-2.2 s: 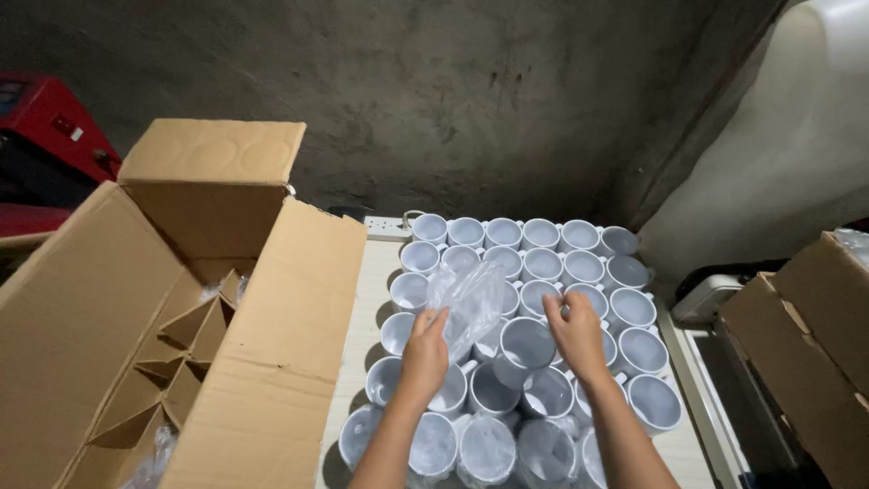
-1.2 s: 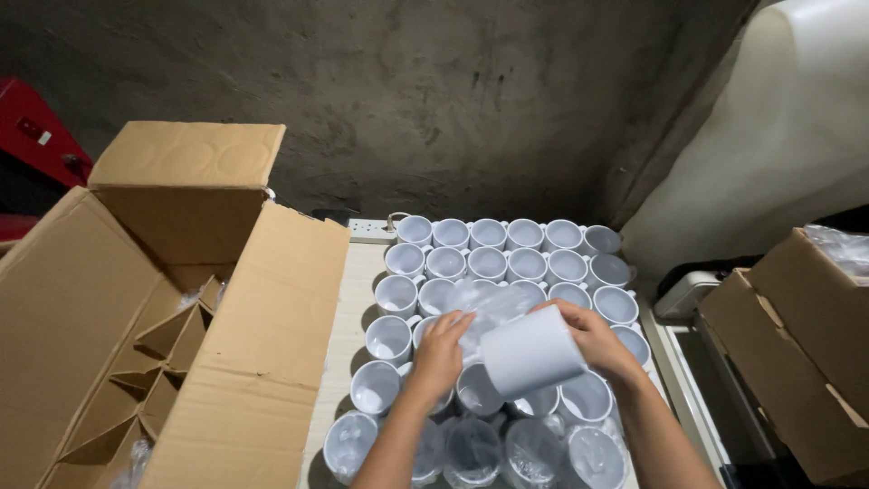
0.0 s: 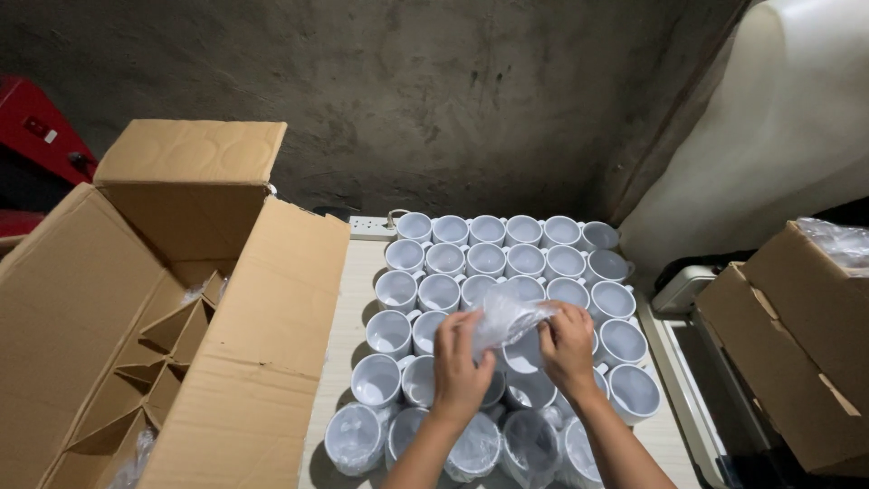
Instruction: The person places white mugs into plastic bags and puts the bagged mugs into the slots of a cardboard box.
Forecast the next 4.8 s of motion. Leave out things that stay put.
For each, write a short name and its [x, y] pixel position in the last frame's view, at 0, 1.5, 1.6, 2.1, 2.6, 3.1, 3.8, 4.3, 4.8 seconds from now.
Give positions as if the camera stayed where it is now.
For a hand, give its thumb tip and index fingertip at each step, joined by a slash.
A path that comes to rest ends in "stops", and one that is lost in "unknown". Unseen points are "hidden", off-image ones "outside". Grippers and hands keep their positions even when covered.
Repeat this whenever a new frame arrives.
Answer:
white mug: [524, 345] [502, 343] stops
clear plastic bag: [508, 321] [493, 349] [491, 349] [495, 350] [508, 331] [510, 325] [509, 326] [502, 336] [503, 331]
left hand: [487, 352]/[477, 312] [466, 349]/[479, 361] [462, 346]/[474, 360] [467, 347]/[475, 364] [538, 384]/[532, 356] [516, 367]/[521, 367] [531, 354]/[527, 349] [480, 358]/[471, 331] [517, 351]/[517, 332]
right hand: [540, 322]/[539, 313] [517, 324]/[526, 333] [515, 325]/[525, 334] [515, 324]/[527, 338] [542, 337]/[559, 333] [550, 315]/[554, 321] [535, 367]/[532, 341] [529, 364]/[526, 357] [524, 354]/[522, 345]

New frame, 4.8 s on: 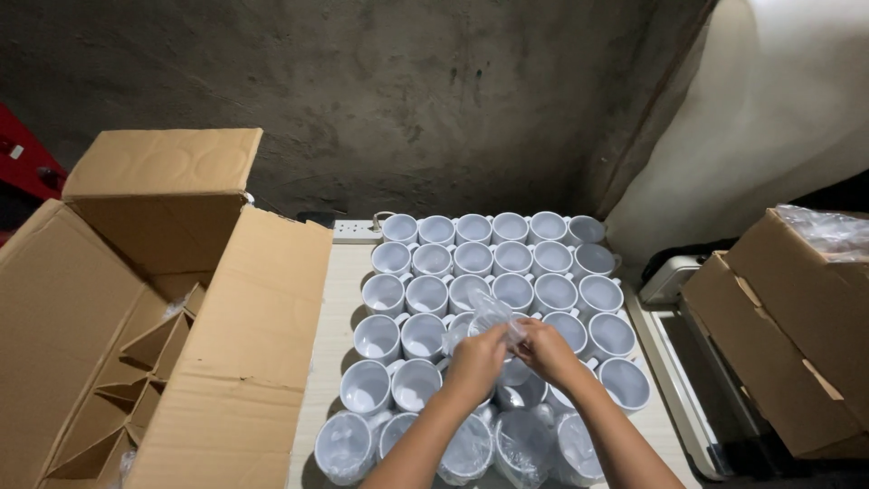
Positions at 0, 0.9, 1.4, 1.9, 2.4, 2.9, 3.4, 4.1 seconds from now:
clear plastic bag: [492, 326] [495, 333] [493, 333] [484, 337] [491, 340] [495, 340] [502, 348] [495, 348]
left hand: [505, 346]/[505, 327] [497, 345]/[496, 345] [526, 376]/[511, 350] [512, 368]/[500, 343] [475, 332]/[475, 327] [472, 328]/[473, 322] [506, 374]/[494, 352] [485, 326]/[474, 306]
right hand: [513, 348]/[511, 339] [509, 344]/[489, 288] [499, 316]/[495, 309] [509, 343]/[504, 337] [496, 386]/[498, 363] [492, 381]/[502, 372] [509, 326]/[513, 313] [490, 365]/[500, 346]

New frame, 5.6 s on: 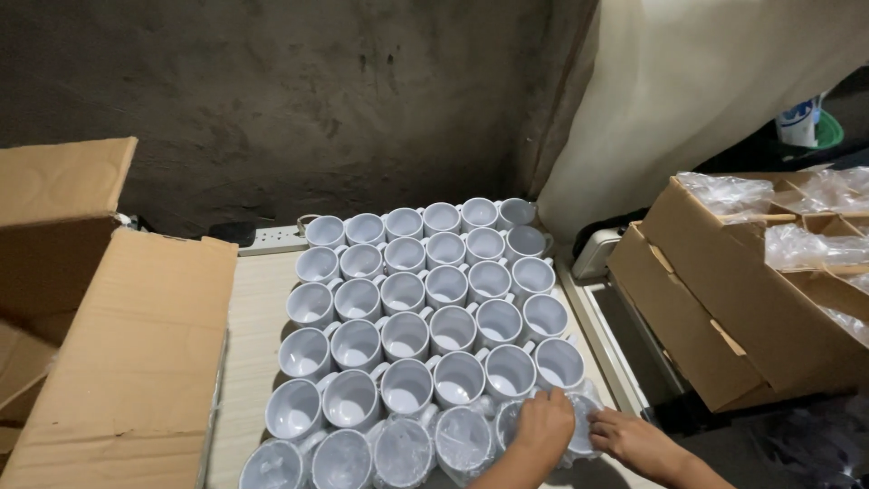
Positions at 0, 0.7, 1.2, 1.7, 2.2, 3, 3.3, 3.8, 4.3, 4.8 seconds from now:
white mug: [577, 424] [564, 415] [527, 414] [527, 414] [527, 414] [527, 414] hidden hidden hidden hidden
clear plastic bag: [578, 421] [563, 412] [528, 411] [528, 411] [528, 411] [528, 411] hidden hidden hidden hidden
white mug: [295, 412] [295, 412] [290, 408] [297, 406] [304, 373] [406, 335] [406, 326] hidden hidden hidden
cardboard divider grid: [19, 401] [19, 401] [19, 401] [19, 401] [19, 401] [19, 401] [19, 401] [19, 401] outside outside
left hand: [565, 413]/[562, 399] [519, 416]/[516, 409] [275, 407]/[254, 389] [271, 414]/[267, 412] [264, 383]/[256, 371] [380, 336]/[373, 331] [379, 338]/[358, 321] [167, 314]/[165, 313] outside outside
right hand: [599, 446]/[594, 439] [575, 444]/[559, 424] [319, 429]/[301, 406] [305, 425]/[305, 418] [318, 401]/[315, 397] [418, 358]/[416, 351] [421, 364]/[409, 342] [230, 375]/[212, 347] outside outside/[0, 400]

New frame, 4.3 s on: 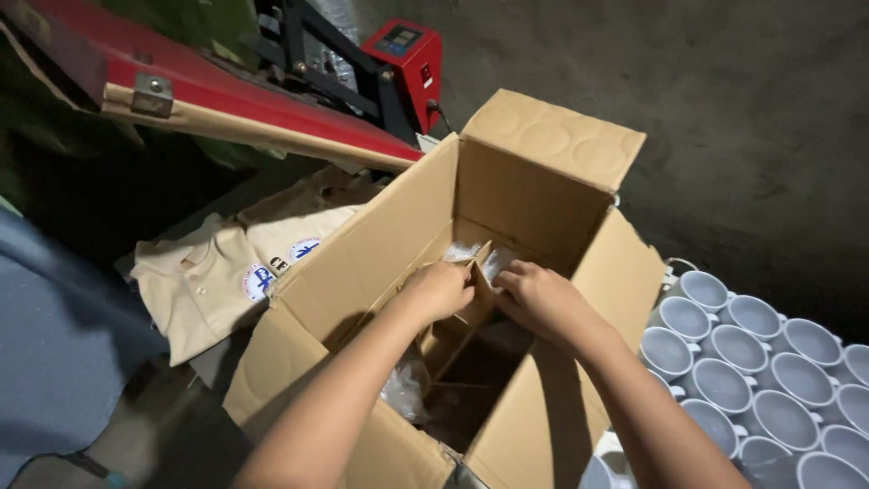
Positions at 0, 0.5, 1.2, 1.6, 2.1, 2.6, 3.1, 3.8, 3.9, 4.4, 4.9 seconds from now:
clear plastic bag: [405, 390] [405, 390] [401, 404] [397, 405] [430, 368] [475, 273] [470, 213] [657, 276] [691, 301] [798, 465] [788, 459]
cardboard divider grid: [448, 330] [442, 299] [433, 299] [431, 297] [434, 290] [429, 313] stops
left hand: [471, 291]/[463, 284] [441, 303]/[436, 299] [432, 332]/[429, 329] [459, 321]/[456, 318] [451, 326]/[448, 324] [471, 232]/[475, 222] [431, 182]/[440, 185] [632, 366]/[644, 268] [659, 380]/[691, 320] [791, 422]/[799, 440] outside/[722, 463]
right hand: [495, 301]/[495, 284] [481, 302]/[489, 290] [474, 293]/[480, 279] [471, 290]/[477, 277] [474, 293]/[479, 280] [504, 270]/[492, 252] [521, 245]/[519, 229] [762, 281]/[716, 270] [828, 316]/[774, 300] outside/[820, 446] outside

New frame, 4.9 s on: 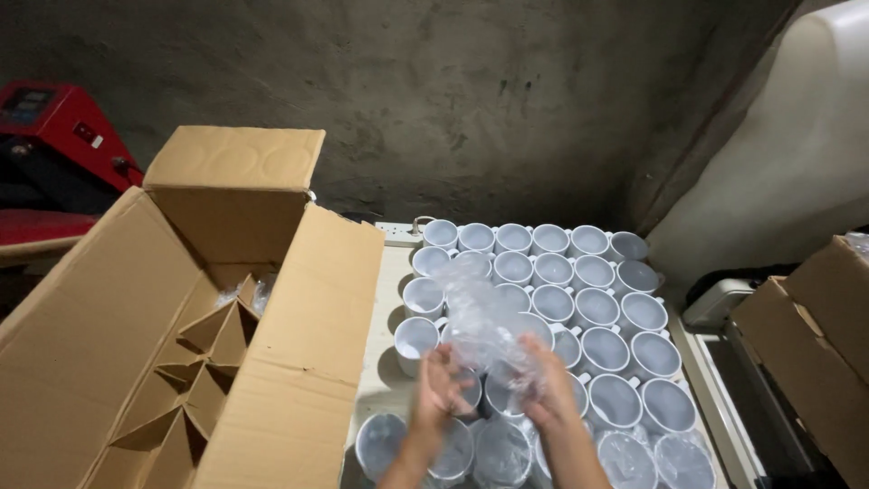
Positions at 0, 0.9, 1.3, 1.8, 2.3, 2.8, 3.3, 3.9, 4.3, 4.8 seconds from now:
white mug: [531, 338] [531, 338] [531, 338] [531, 338] [531, 338] [531, 338] [521, 343] [530, 353] [573, 338] [548, 365]
clear plastic bag: [482, 323] [469, 375] [473, 383] [461, 392] [456, 377] [467, 402] [451, 372] [463, 369] [518, 383] [543, 404]
left hand: [451, 385]/[443, 354] [423, 370]/[426, 367] [468, 429]/[461, 384] [445, 387]/[428, 349] [431, 391]/[420, 347] [433, 397]/[458, 375] [413, 382]/[415, 355] [434, 370]/[427, 336] [485, 371]/[489, 339] [504, 386]/[520, 349]
right hand: [533, 337]/[524, 341] [515, 362]/[503, 362] [515, 359]/[507, 355] [495, 388]/[475, 373] [481, 379]/[489, 346] [489, 379]/[480, 362] [527, 318]/[526, 304] [547, 334]/[547, 329] [595, 331]/[585, 320] [581, 344]/[571, 345]

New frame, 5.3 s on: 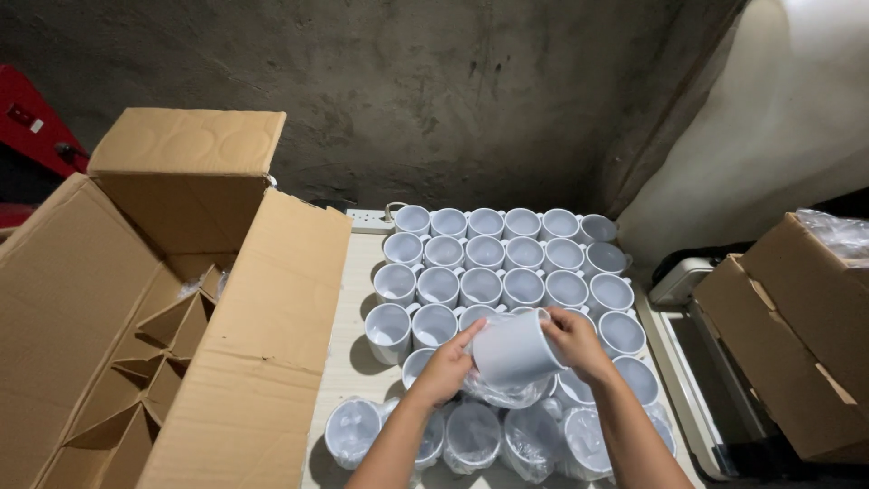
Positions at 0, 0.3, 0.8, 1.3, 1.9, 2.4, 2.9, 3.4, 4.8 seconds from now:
white mug: [516, 348] [511, 347] [499, 347] [495, 357] [509, 365] [511, 367] stops
clear plastic bag: [504, 379] [498, 361] [488, 357] [487, 371] [502, 376] [512, 361] [522, 367] [523, 357] [517, 359]
left hand: [471, 363]/[484, 319] [466, 353]/[483, 318] [453, 333]/[473, 320] [454, 348]/[459, 347] [479, 343]/[488, 342] [480, 327]/[483, 321] [526, 322]/[520, 318] [528, 421]/[515, 378] [519, 371]/[521, 361]
right hand: [539, 322]/[531, 318] [528, 321]/[536, 317] [510, 321]/[516, 322] [508, 335]/[516, 335] [523, 346]/[533, 346] [545, 354]/[547, 326] [520, 323]/[526, 319] [534, 341]/[553, 329] [523, 400]/[528, 365]

